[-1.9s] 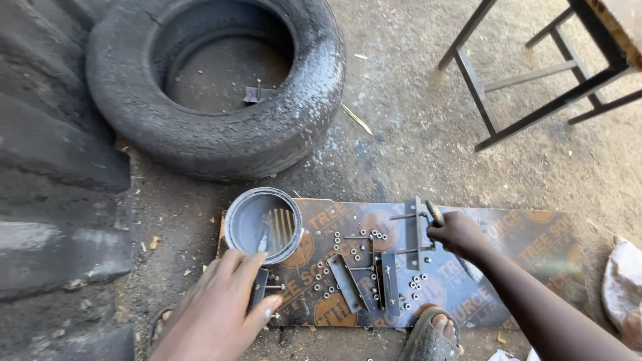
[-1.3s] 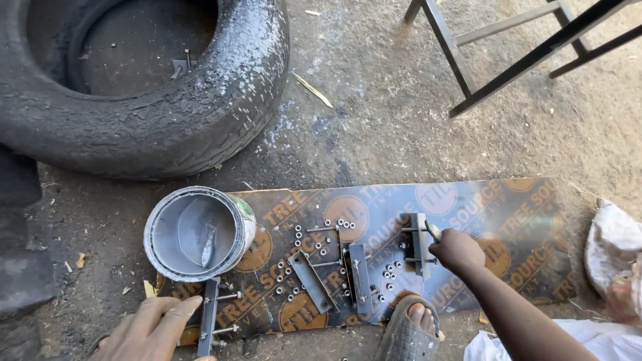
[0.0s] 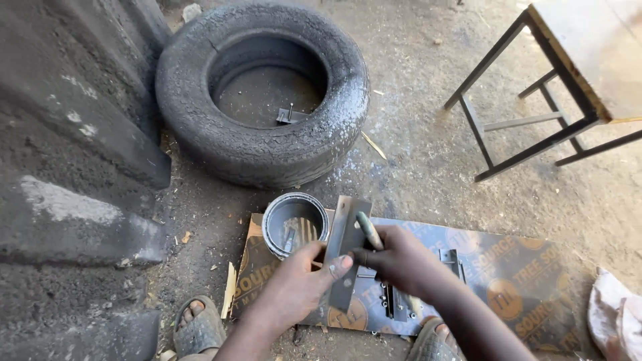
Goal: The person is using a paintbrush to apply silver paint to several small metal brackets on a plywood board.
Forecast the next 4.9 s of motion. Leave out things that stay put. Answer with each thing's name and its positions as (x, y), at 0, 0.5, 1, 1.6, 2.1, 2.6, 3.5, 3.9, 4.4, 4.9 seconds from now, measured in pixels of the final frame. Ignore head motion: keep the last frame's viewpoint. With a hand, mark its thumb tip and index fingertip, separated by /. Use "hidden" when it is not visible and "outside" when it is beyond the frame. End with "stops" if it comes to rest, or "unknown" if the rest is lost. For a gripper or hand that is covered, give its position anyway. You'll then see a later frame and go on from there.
paintbrush: (381, 249) hidden hidden (337, 224) (343, 211) (358, 207) (293, 217) (304, 216) (325, 223) (345, 224)
metal angle bracket with empty holes: (346, 251) (264, 228) (250, 212) (242, 199) (311, 223) (330, 204) (233, 164) (244, 173) (243, 181) (266, 179)
left hand: (349, 257)/(348, 260) (265, 201)/(291, 208) (222, 185)/(261, 191) (200, 177)/(229, 178) (294, 205)/(308, 197) (311, 214)/(312, 224) (224, 181)/(226, 193) (222, 175)/(232, 197) (223, 185)/(232, 209) (229, 194)/(240, 220)

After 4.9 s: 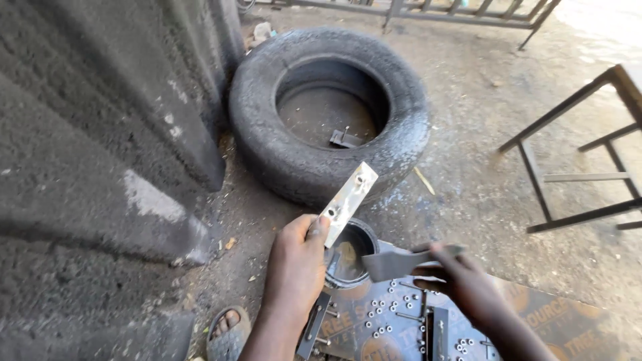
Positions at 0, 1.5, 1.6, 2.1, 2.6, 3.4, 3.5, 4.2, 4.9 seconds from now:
paintbrush: (411, 261) (527, 232) (541, 229) (547, 232) (513, 232) (424, 269) (435, 253) (451, 232) (500, 224)
metal angle bracket with empty holes: (346, 205) (425, 248) (431, 248) (432, 253) (413, 234) (368, 221) (361, 220) (394, 241) (397, 233)
left hand: (322, 218)/(330, 246) (400, 258)/(412, 266) (400, 259)/(413, 269) (402, 261)/(413, 272) (381, 248)/(393, 252) (343, 244)/(358, 255) (339, 243)/(354, 251) (367, 255)/(381, 262) (362, 250)/(375, 251)
right hand: (434, 245)/(415, 253) (532, 232)/(516, 220) (536, 231)/(528, 218) (556, 230)/(542, 226) (506, 235)/(495, 216) (425, 271)/(404, 257) (432, 262)/(420, 243) (459, 229)/(445, 220) (489, 227)/(484, 233)

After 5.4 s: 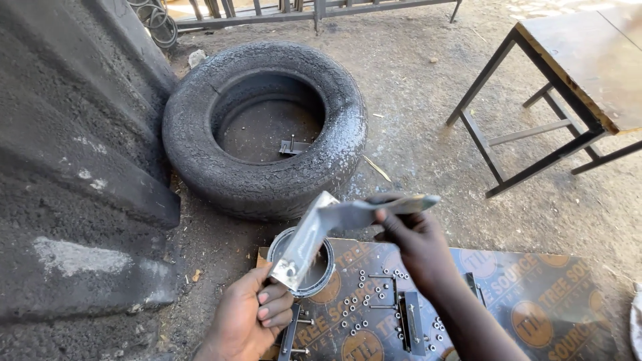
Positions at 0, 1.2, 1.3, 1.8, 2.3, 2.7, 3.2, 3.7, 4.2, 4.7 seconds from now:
paintbrush: (376, 211) (392, 217) (416, 205) (419, 205) (362, 258) (420, 210) (364, 258) (344, 299) (356, 278) (384, 250)
metal angle bracket with empty holes: (305, 241) (318, 239) (324, 242) (327, 244) (312, 236) (329, 244) (309, 228) (288, 222) (307, 225) (306, 223)
left hand: (273, 264)/(278, 275) (282, 266)/(283, 283) (289, 269)/(296, 280) (292, 271)/(286, 291) (279, 264)/(280, 277) (293, 268)/(294, 283) (278, 264)/(295, 253) (262, 258)/(268, 253) (274, 259)/(289, 246) (272, 257)/(287, 241)
right hand: (377, 212)/(369, 203) (398, 214)/(389, 209) (424, 204)/(419, 198) (436, 198)/(427, 198) (349, 265)/(340, 257) (408, 217)/(401, 213) (373, 256)/(355, 249) (340, 316)/(318, 304) (347, 309)/(327, 272) (377, 259)/(363, 237)

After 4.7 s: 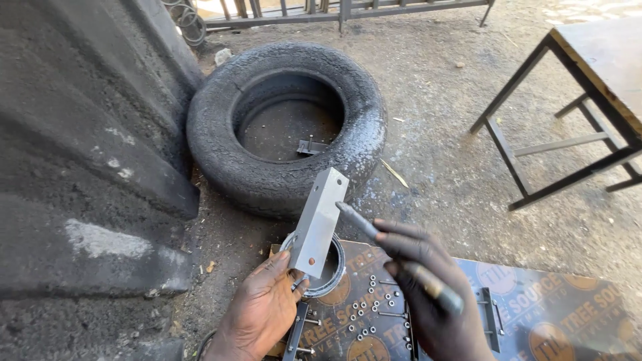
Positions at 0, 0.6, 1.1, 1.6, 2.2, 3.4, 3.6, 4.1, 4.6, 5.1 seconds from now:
paintbrush: (396, 256) (392, 263) (357, 316) (377, 269) (375, 281) (428, 235) (414, 241) (438, 237) (344, 295) (353, 299)
metal angle bracket with empty holes: (319, 223) (322, 227) (318, 229) (330, 230) (331, 233) (349, 254) (360, 258) (322, 254) (330, 284) (345, 275)
left hand: (284, 254)/(300, 240) (286, 254)/(303, 245) (285, 253)/(309, 241) (292, 258)/(303, 251) (295, 259)/(316, 248) (328, 280)/(327, 301) (332, 285)/(325, 306) (301, 280)/(291, 297) (331, 301)/(323, 308) (331, 283)/(316, 303)
right hand: (389, 265)/(375, 241) (383, 277)/(369, 255) (352, 332)/(333, 315) (379, 281)/(366, 258) (372, 286)/(359, 268) (433, 234)/(420, 223) (421, 234)/(408, 228) (433, 226)/(426, 225) (342, 305)/(345, 291) (354, 300)/(354, 295)

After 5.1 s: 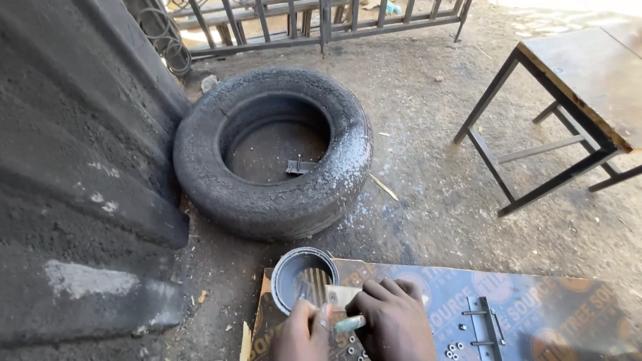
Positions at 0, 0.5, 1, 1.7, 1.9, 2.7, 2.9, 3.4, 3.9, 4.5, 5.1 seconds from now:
paintbrush: (353, 323) (343, 341) (363, 305) (364, 293) (350, 291) (309, 263) (323, 261) (379, 252) (384, 266) (403, 251) (359, 261)
metal angle bracket with empty holes: (343, 298) (347, 297) (314, 285) (264, 282) (250, 268) (253, 233) (258, 229) (286, 244) (346, 270) (354, 268) (316, 263)
left hand: (330, 307)/(315, 329) (338, 310)/(340, 334) (290, 314)/(282, 329) (236, 307)/(250, 315) (238, 290)/(247, 298) (244, 256)/(255, 262) (250, 258)/(259, 261) (267, 271)/(281, 283) (316, 290)/(327, 298) (320, 288)/(336, 304) (291, 289)/(304, 289)
right hand: (355, 323)/(353, 318) (350, 325)/(355, 329) (353, 303)/(348, 295) (350, 302)/(365, 309) (343, 297)/(354, 302) (303, 267)/(310, 271) (313, 264)/(319, 265) (386, 246)/(385, 253) (389, 251)/(389, 252) (400, 240)/(407, 248) (347, 268)/(342, 259)

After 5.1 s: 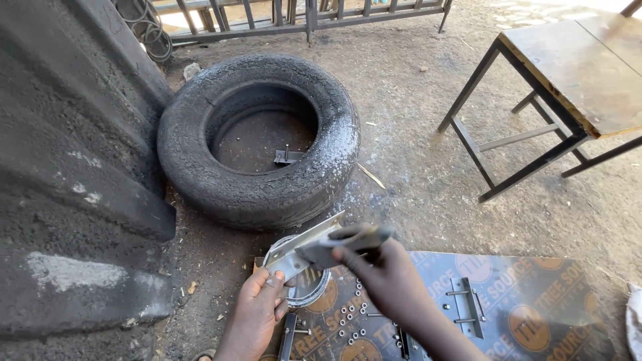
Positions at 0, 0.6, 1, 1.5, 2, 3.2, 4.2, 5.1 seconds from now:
paintbrush: (346, 244) (319, 270) (370, 227) (323, 261) (330, 258) (323, 249) (316, 262) (402, 203)
metal angle bracket with empty holes: (304, 249) (292, 244) (297, 254) (306, 274) (309, 274) (311, 274) (289, 246) (298, 245)
left hand: (280, 274)/(293, 275) (263, 273)/(276, 277) (263, 278)/(274, 291) (287, 287)/(289, 303) (286, 289)/(290, 303) (287, 285)/(288, 302) (258, 273)/(266, 289) (260, 273)/(266, 289)
right hand: (334, 251)/(330, 243) (303, 274)/(296, 259) (362, 233)/(355, 227) (311, 272)/(306, 264) (330, 265)/(327, 267) (319, 256)/(318, 266) (306, 272)/(310, 264) (390, 209)/(397, 197)

